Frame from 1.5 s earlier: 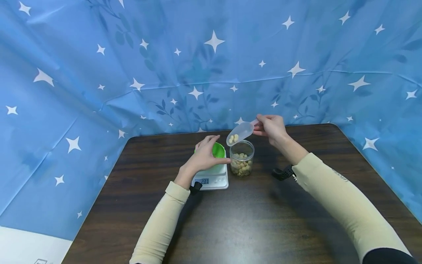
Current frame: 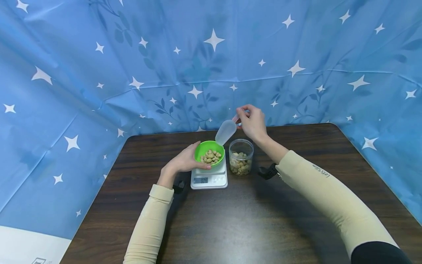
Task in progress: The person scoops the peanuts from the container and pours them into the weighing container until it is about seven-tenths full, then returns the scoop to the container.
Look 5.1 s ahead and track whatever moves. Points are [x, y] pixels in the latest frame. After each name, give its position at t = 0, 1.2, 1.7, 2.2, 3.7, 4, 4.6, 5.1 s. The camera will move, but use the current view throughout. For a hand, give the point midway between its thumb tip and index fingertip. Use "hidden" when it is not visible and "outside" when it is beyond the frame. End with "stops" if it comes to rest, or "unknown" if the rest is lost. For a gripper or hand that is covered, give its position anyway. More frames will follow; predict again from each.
translucent plastic scoop: [227, 131] [244, 138] [241, 142] [239, 147] [241, 146] [240, 145] [241, 147] [244, 142]
left hand: [209, 154] [228, 149] [238, 151] [241, 151] stops
right hand: [240, 109] [249, 117] [243, 129] [240, 136] [245, 126] [245, 124] [249, 128] [256, 124]

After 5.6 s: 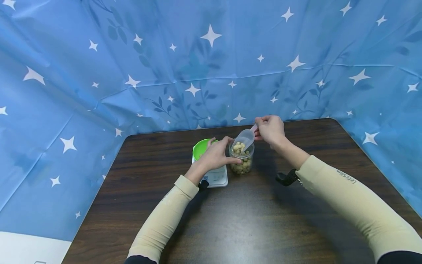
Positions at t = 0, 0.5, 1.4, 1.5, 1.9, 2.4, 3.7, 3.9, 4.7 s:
translucent plastic scoop: [245, 138] [249, 136] [244, 142] [244, 142] [247, 138] [250, 135] [244, 127] [240, 128] [227, 130]
left hand: [241, 151] [241, 151] [241, 151] [241, 151] [241, 151] [240, 151] [218, 145] [213, 146] [207, 151]
right hand: [259, 119] [265, 117] [257, 124] [258, 122] [262, 121] [269, 120] [265, 113] [261, 113] [245, 115]

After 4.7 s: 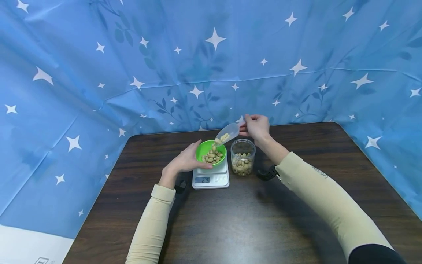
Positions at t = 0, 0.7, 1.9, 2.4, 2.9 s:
translucent plastic scoop: [229, 132] [219, 133] [247, 137] [243, 145] [245, 148]
right hand: [247, 117] [233, 113] [262, 115] [256, 127] [258, 131]

